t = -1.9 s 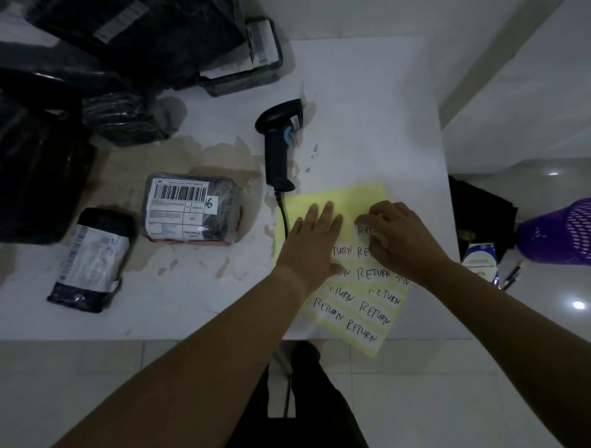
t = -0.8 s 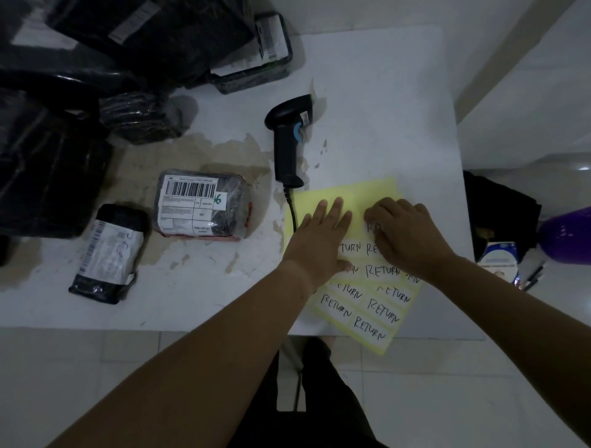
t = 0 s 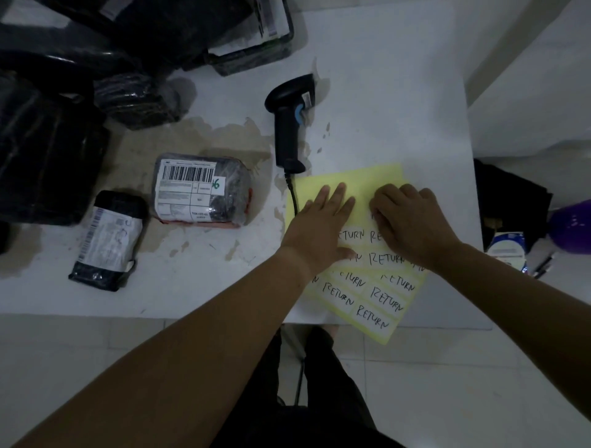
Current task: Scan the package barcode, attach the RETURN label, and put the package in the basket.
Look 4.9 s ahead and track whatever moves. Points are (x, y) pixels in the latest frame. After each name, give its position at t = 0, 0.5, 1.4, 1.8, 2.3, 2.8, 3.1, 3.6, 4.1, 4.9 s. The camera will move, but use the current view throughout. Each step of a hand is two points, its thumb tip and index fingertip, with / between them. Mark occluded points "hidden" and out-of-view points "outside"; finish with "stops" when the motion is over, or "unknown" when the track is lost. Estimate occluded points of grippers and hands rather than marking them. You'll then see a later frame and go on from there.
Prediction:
gray parcel with red tape: (201, 190) (201, 190) (201, 190) (201, 190) (201, 190) (201, 190) (201, 190) (200, 188) (201, 190) (9, 127)
white RETURN label: hidden hidden (379, 215) (465, 204) (238, 227) (161, 204) (164, 195) (177, 198) (182, 199) outside
left hand: (354, 251)/(351, 193) (356, 250)/(351, 193) (355, 249)/(352, 194) (356, 247)/(351, 192) (236, 219)/(220, 232) (142, 204)/(149, 216) (148, 191)/(147, 205) (161, 193)/(145, 183) (163, 188)/(159, 167) outside
right hand: (378, 212)/(376, 206) (375, 210)/(373, 200) (382, 208)/(377, 206) (498, 189)/(485, 191) (234, 203)/(239, 211) (189, 211)/(180, 204) (191, 202)/(185, 193) (200, 196)/(219, 178) (194, 187)/(212, 162) outside/(52, 111)

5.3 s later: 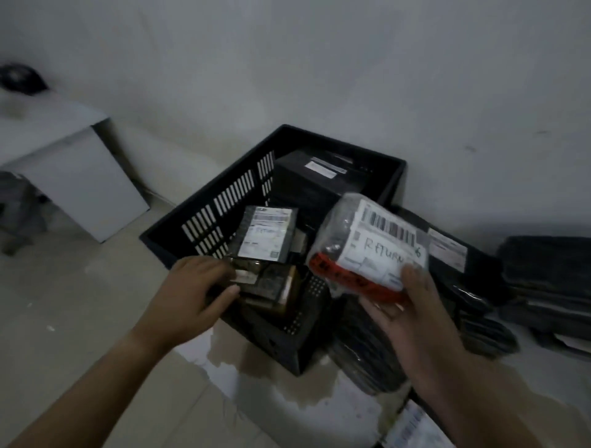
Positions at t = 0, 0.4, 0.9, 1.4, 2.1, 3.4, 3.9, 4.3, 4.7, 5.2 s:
gray parcel with red tape: (371, 251) (271, 217) (258, 212) (264, 217) stops
small black parcel with yellow tag: (416, 428) (416, 428) (416, 428) (416, 428) outside (563, 431) (583, 439) outside outside outside
white RETURN label: (384, 253) (266, 213) (252, 206) (257, 213) stops
left hand: (239, 282)/(237, 282) (225, 278)/(212, 290) (225, 278)/(212, 290) outside (461, 447)/(455, 435) (538, 430)/(539, 417) (577, 443)/(564, 424) outside/(578, 426) (583, 443)/outside outside
right hand: (406, 267)/(398, 248) (278, 214)/(300, 206) (259, 207)/(298, 202) (477, 407)/(487, 378) outside outside outside outside outside outside

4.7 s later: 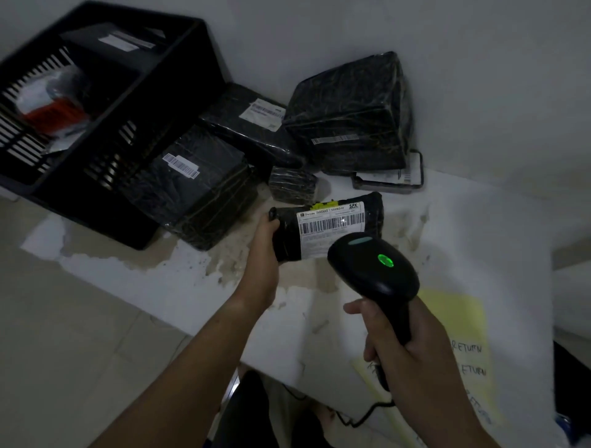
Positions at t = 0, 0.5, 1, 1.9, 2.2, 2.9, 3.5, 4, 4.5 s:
small black parcel with yellow tag: (328, 228) (332, 220) (323, 216) (328, 221) (330, 222) (330, 223) (330, 218) (326, 211) (326, 210)
left hand: (275, 219)/(298, 211) (283, 215)/(299, 200) (268, 212)/(288, 199) (271, 210)/(287, 200) (271, 203)/(286, 199) (270, 200)/(291, 202) (265, 199)/(286, 199) (264, 200)/(282, 191) (260, 204)/(279, 189)
right hand: (374, 297)/(357, 298) (378, 292)/(365, 287) (386, 317)/(360, 291) (371, 303)/(351, 286) (375, 301)/(355, 283) (372, 306)/(354, 307) (367, 307)/(349, 303) (365, 311)/(349, 305) (370, 303)/(354, 300)

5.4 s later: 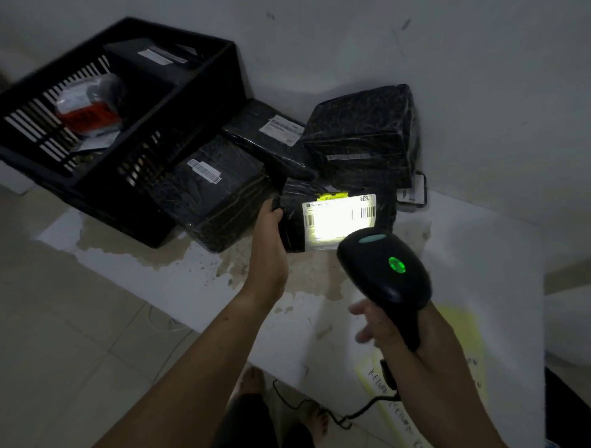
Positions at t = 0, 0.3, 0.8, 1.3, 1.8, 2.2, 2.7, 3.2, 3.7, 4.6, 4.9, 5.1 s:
small black parcel with yellow tag: (336, 220) (323, 198) (290, 134) (277, 141) (285, 141) (289, 143) (285, 140) (285, 144) (291, 153) (297, 160) (290, 154) (289, 152)
black barcode scanner: (388, 285) (374, 280) (352, 209) (305, 214) (315, 216) (318, 211) (312, 211) (291, 215) (326, 217) (324, 220) (319, 213) (317, 213)
left hand: (279, 207)/(299, 198) (269, 193)/(289, 180) (225, 129)/(245, 105) (220, 135)/(234, 111) (230, 132)/(247, 109) (233, 133)/(253, 114) (230, 131)/(248, 112) (230, 134)/(247, 116) (226, 132)/(256, 137) (233, 143)/(259, 140) (231, 139)/(255, 130) (230, 138)/(252, 128)
right hand: (364, 304)/(358, 297) (342, 309)/(354, 324) (308, 222)/(311, 239) (260, 234)/(281, 245) (275, 231)/(295, 247) (287, 227)/(296, 240) (275, 230)/(292, 242) (262, 239)/(270, 246) (291, 234)/(305, 252) (293, 234)/(306, 247) (284, 228)/(299, 248) (281, 232)/(295, 252)

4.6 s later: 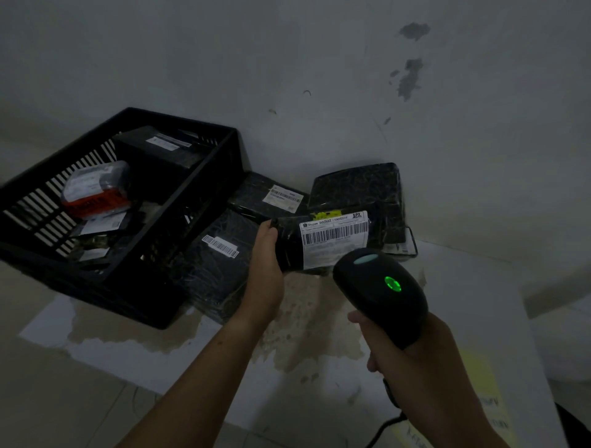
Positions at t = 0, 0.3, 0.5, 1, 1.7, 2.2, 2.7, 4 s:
small black parcel with yellow tag: (331, 239) (331, 238) (330, 237) (330, 235) (312, 234) (317, 228) (321, 226) (345, 349)
black barcode scanner: (384, 299) (384, 296) (381, 296) (364, 295) (390, 294) (390, 285) (386, 278) (402, 302)
left hand: (275, 230)/(292, 223) (276, 228)/(297, 220) (275, 228)/(295, 218) (274, 226)/(291, 218) (268, 222)/(281, 220) (271, 214)/(283, 214) (276, 212)/(284, 209) (323, 325)/(318, 322)
right hand: (362, 316)/(368, 324) (361, 315)/(365, 327) (357, 317)/(363, 331) (343, 318)/(349, 330) (362, 317)/(363, 330) (364, 305)/(359, 315) (361, 299)/(357, 309) (387, 304)/(406, 301)

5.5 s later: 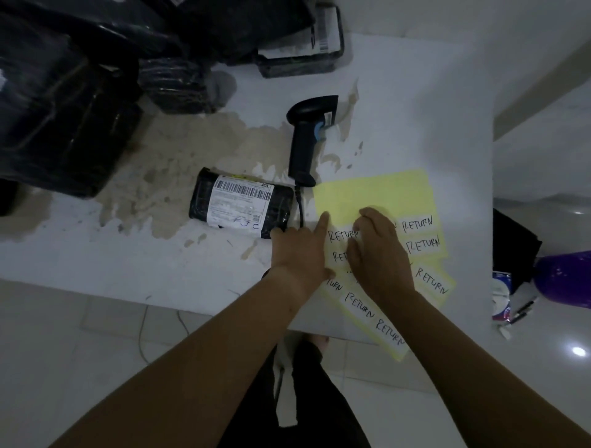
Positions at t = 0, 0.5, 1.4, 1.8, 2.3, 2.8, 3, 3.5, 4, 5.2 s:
small black parcel with yellow tag: (241, 203) (241, 203) (241, 203) (241, 203) (241, 203) (241, 203) (241, 203) (241, 203) (243, 202) outside
white RETURN label: (343, 235) (343, 235) (343, 235) (343, 235) (363, 213) (242, 210) (235, 208) (237, 213) (243, 216) outside
left hand: (335, 265)/(325, 203) (335, 265)/(325, 201) (335, 266)/(326, 201) (336, 266)/(327, 201) (341, 271)/(325, 202) (226, 206)/(223, 221) (214, 199)/(206, 217) (222, 211)/(201, 203) (226, 205)/(208, 183) outside
right hand: (354, 240)/(357, 231) (355, 240)/(358, 227) (357, 233)/(358, 228) (366, 231)/(362, 227) (383, 209)/(375, 207) (256, 203)/(258, 217) (248, 203)/(249, 211) (252, 210)/(254, 208) (250, 209)/(276, 189) outside

